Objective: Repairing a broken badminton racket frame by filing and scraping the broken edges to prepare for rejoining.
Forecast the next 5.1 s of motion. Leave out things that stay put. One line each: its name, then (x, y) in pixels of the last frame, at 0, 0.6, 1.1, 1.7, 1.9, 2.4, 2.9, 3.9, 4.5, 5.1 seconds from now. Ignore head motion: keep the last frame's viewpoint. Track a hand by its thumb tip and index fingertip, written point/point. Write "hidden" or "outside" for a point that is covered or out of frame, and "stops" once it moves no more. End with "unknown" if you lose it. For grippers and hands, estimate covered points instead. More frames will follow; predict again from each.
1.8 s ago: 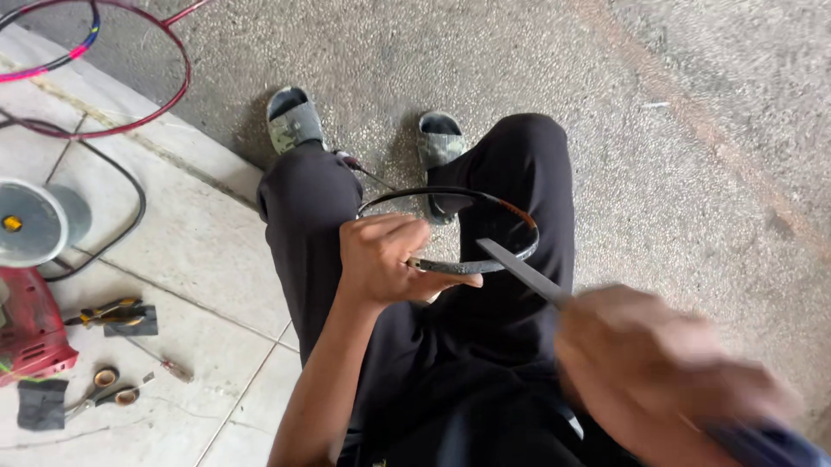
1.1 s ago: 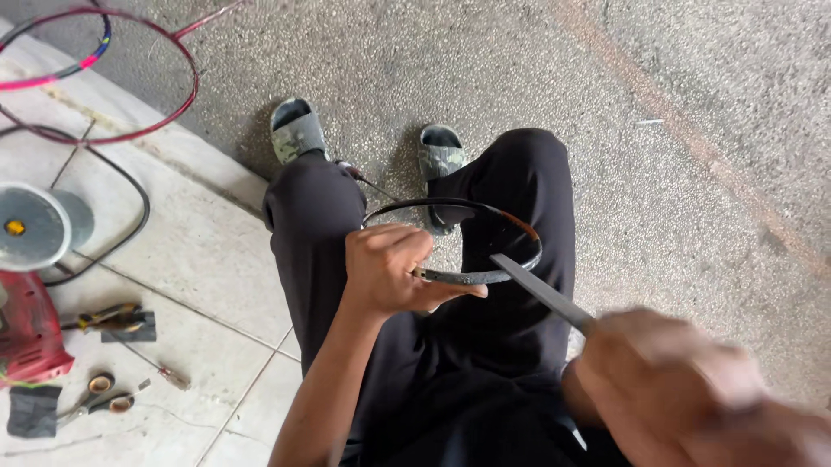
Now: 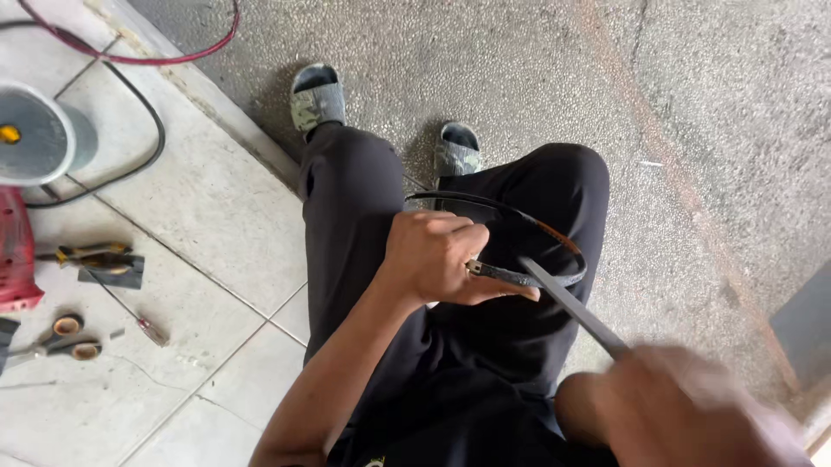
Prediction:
black and orange badminton racket frame: (493, 237) (488, 232) (489, 233) (485, 233) (483, 233) (491, 232) (496, 234) (508, 230) stops
metal file with blue handle: (615, 348) (592, 330) (578, 315) (553, 321) (525, 301) (546, 304) (613, 327) (662, 299) (626, 291) (688, 322)
right hand: (716, 466)/(690, 443) (633, 420)/(600, 382) (592, 349)/(591, 386) (622, 414)/(639, 434) (554, 394)/(566, 364) (686, 450)/(588, 347) (675, 409)/(759, 437) outside/(731, 371) outside/(816, 411) outside/(829, 461)

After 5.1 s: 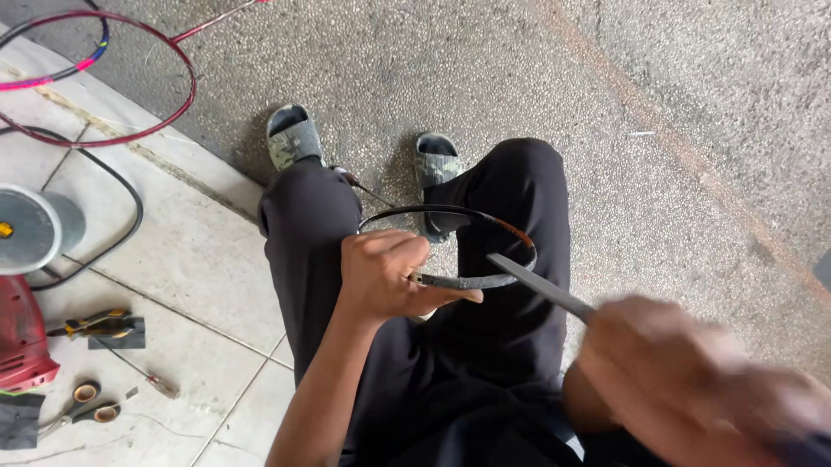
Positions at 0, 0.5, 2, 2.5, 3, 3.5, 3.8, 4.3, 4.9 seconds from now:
black and orange badminton racket frame: (447, 245) (440, 246) (423, 253) (426, 250) (415, 252) (449, 239) (454, 236) (468, 255) (488, 262)
metal file with blue handle: (587, 314) (515, 298) (434, 321) (424, 319) (615, 313) (534, 127) (504, 105) (508, 109) (517, 109)
left hand: (482, 297)/(400, 278) (480, 297)/(397, 278) (467, 305)/(400, 279) (454, 298)/(409, 274) (463, 305)/(388, 282) (480, 303)/(403, 278) (471, 269)/(412, 280) (453, 292)/(466, 279) (480, 302)/(463, 303)
right hand: (773, 452)/(727, 439) (664, 427)/(550, 336) (493, 403)/(494, 400) (519, 444)/(454, 349) (738, 438)/(715, 401) (554, 117)/(546, 99) (535, 114)/(530, 102) (530, 108)/(520, 97) (536, 108)/(526, 96)

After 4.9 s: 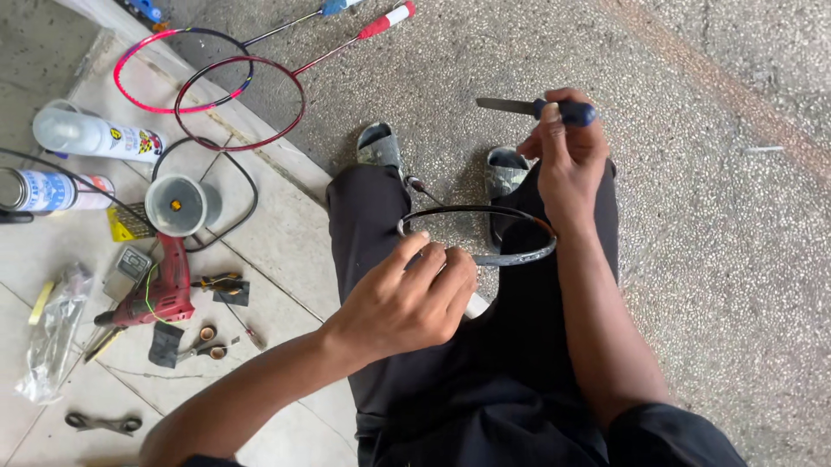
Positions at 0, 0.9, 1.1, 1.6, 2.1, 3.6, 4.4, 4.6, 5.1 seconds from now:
left hand: (464, 265)/(456, 268) (464, 227)/(455, 236) (461, 242)/(456, 254) (478, 260)/(461, 265) (456, 242)/(460, 244) (470, 261)/(465, 266) (473, 248)/(463, 251) (473, 246)/(460, 250) (458, 232)/(455, 236)

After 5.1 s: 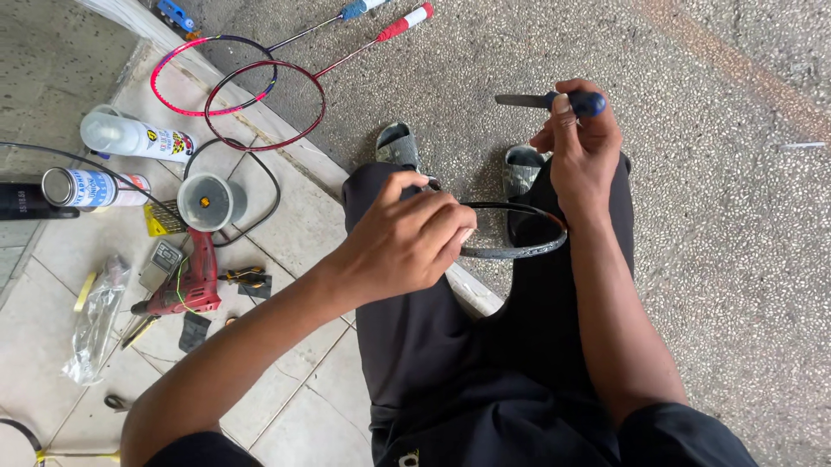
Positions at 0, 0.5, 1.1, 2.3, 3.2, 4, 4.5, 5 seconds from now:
black and orange badminton racket frame: (492, 230) (490, 229) (486, 226) (464, 215) (471, 217) (460, 216) (450, 214) (441, 226)
metal file with blue handle: (551, 101) (550, 102) (552, 99) (565, 142) (566, 242) (521, 254) (496, 243) (535, 286)
left hand: (466, 225)/(464, 229) (455, 205)/(444, 202) (536, 265)/(540, 230) (484, 246)/(451, 238) (503, 262)/(445, 256) (503, 254)/(442, 254) (496, 257)/(440, 251) (488, 265)/(435, 259)
right hand: (562, 99)/(556, 91) (564, 97)/(558, 90) (561, 97)/(556, 88) (573, 148)/(572, 135) (719, 335)/(635, 302) (573, 326)/(589, 338) (539, 258)/(598, 269) (603, 352)/(635, 369)

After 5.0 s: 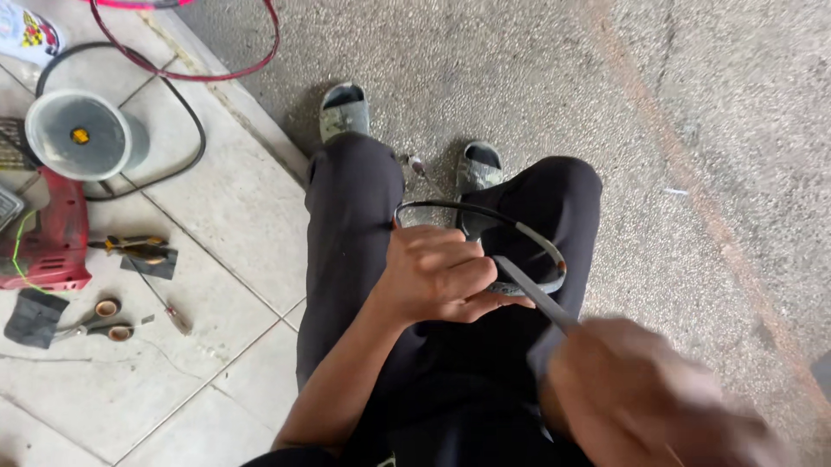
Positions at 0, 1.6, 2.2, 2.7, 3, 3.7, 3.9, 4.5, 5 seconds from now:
black and orange badminton racket frame: (480, 246) (481, 237) (490, 233) (497, 234) stops
metal file with blue handle: (573, 328) (576, 309) (581, 303) (634, 330) (637, 332) (660, 321) (678, 338) (700, 321) (666, 330)
right hand: (650, 412)/(691, 438) (698, 443)/(725, 450) (680, 429)/(665, 420) (752, 464)/(751, 461) (797, 451)/(745, 448) (782, 444)/(736, 418) outside outside/(790, 436) outside/(775, 466)

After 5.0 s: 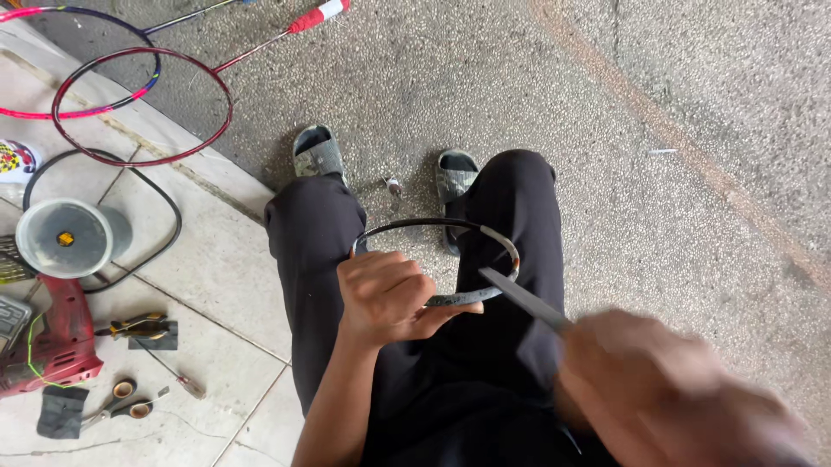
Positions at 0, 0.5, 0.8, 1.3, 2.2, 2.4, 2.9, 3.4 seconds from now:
metal file with blue handle: (566, 327) (528, 335) (506, 320) (542, 361) (557, 353) (543, 329) (541, 338) (584, 328)
right hand: outside/(672, 445) (568, 422)/(563, 414) (522, 390)/(544, 398) (620, 413)/(601, 414) (619, 426)/(637, 443) (697, 455)/(706, 447) outside/(619, 424) outside/(697, 427)

